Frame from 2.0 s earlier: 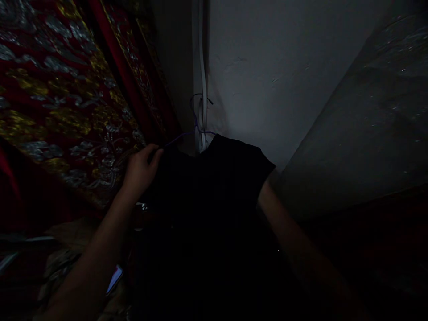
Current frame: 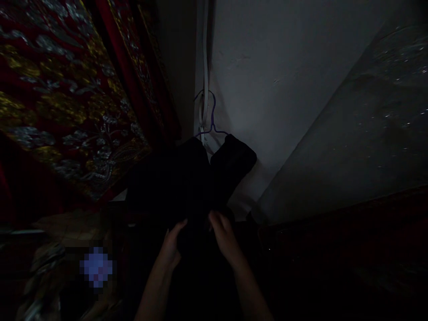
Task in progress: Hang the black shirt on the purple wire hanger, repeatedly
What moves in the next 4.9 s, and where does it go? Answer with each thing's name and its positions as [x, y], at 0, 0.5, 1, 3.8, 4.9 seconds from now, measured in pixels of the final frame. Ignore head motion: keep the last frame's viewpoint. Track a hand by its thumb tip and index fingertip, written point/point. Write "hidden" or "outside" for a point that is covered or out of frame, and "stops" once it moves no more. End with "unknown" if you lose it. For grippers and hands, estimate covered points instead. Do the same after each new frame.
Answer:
black shirt: [194, 214] [191, 215] [194, 214] [205, 253] [203, 231]
left hand: [187, 218]/[185, 217] [184, 222]/[185, 222] [186, 220]/[183, 218] [207, 217]/[207, 208] [174, 152]/[182, 144]
right hand: [211, 208]/[207, 216] [201, 216]/[200, 218] [211, 220]/[209, 224] [222, 176]/[212, 165] [252, 170]/[260, 152]

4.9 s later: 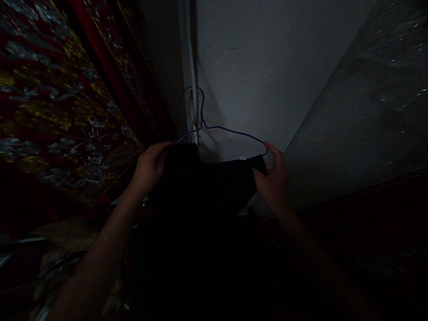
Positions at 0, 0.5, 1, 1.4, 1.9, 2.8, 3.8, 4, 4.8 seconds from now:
black shirt: [201, 227] [208, 222] [206, 215] [203, 217] [189, 246] [188, 209] [200, 211] [201, 216] [195, 207]
purple wire hanger: [203, 128] [198, 127] [201, 126] [200, 127] [168, 161] [167, 114] [193, 114] [191, 125] [191, 125]
left hand: [167, 152]/[175, 143] [158, 149]/[163, 148] [149, 159]/[153, 154] [151, 150]/[154, 146] [174, 162]/[184, 153] [144, 158]/[146, 154] [183, 195]/[168, 185] [188, 206]/[167, 197] [194, 221]/[196, 215]

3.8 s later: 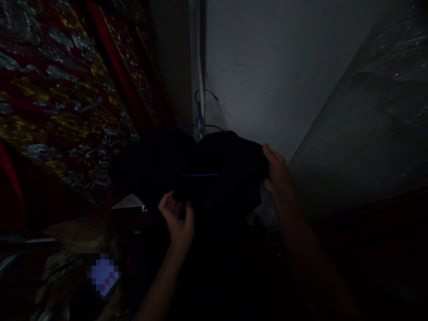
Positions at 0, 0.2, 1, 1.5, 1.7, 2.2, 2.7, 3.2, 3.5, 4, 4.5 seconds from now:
black shirt: [204, 218] [205, 224] [199, 215] [195, 217] [195, 214] [200, 227] [190, 235] [206, 272] [218, 267] [195, 244] [199, 245]
purple wire hanger: [200, 124] [198, 134] stops
left hand: [188, 202]/[173, 191] [192, 214]/[172, 203] [198, 230]/[200, 223] [201, 227]/[201, 230] [201, 223]/[201, 226] [200, 161]/[201, 164] [146, 194]/[150, 199] [202, 208]/[203, 210] [208, 236]/[209, 233] [163, 207]/[158, 207] [164, 195]/[163, 198]

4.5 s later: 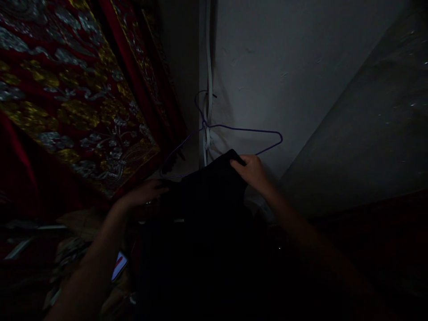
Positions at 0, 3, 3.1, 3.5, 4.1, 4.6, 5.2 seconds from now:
black shirt: [204, 236] [193, 228] [205, 218] [205, 212] [200, 217] [198, 216] [201, 211]
purple wire hanger: [205, 127] [215, 148] [230, 137] [214, 123] [214, 126] stops
right hand: [232, 161]/[241, 170] [230, 190]/[236, 160] [240, 183]/[249, 151] [236, 179]/[240, 141] [212, 215]/[211, 221] [218, 225]/[219, 236] [206, 223]/[213, 239]

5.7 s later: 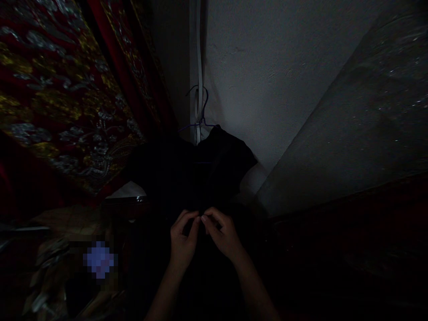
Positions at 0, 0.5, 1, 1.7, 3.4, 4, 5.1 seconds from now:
black shirt: [194, 205] [193, 202] [197, 214] [182, 226] [189, 237] [192, 226] [202, 211]
left hand: [198, 218]/[200, 218] [198, 215]/[193, 213] [201, 149]/[204, 149] [127, 182]/[132, 181] [155, 208]/[154, 213] [170, 150]/[174, 146] [161, 141]/[163, 143]
right hand: [202, 216]/[201, 223] [207, 145]/[208, 151] [208, 149]/[209, 155] [200, 202]/[202, 208] [212, 165]/[213, 169] [220, 174]/[215, 176] unknown

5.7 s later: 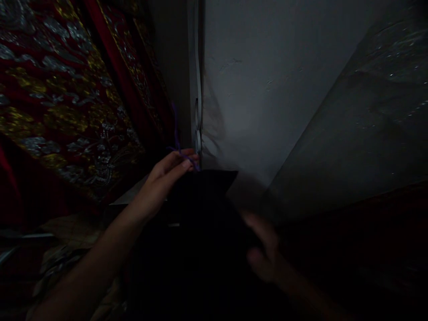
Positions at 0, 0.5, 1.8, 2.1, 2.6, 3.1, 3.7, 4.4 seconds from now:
black shirt: [197, 241] [190, 246] [204, 218] [193, 216] [195, 213] [195, 207] [197, 219] [185, 220]
purple wire hanger: [182, 155] [153, 175] [196, 129] stops
left hand: [188, 158]/[193, 152] [153, 183]/[149, 193] [180, 195]/[176, 192] [187, 210]/[184, 205] [188, 212]/[186, 204] [197, 222]/[200, 226] [191, 175]/[194, 163] [138, 181]/[141, 183]
right hand: [242, 251]/[227, 223] [215, 189]/[216, 197] [259, 163]/[254, 161] [208, 213]/[209, 216] [196, 222]/[197, 235] [203, 206]/[202, 218] [201, 162]/[200, 173] [196, 210]/[195, 222]

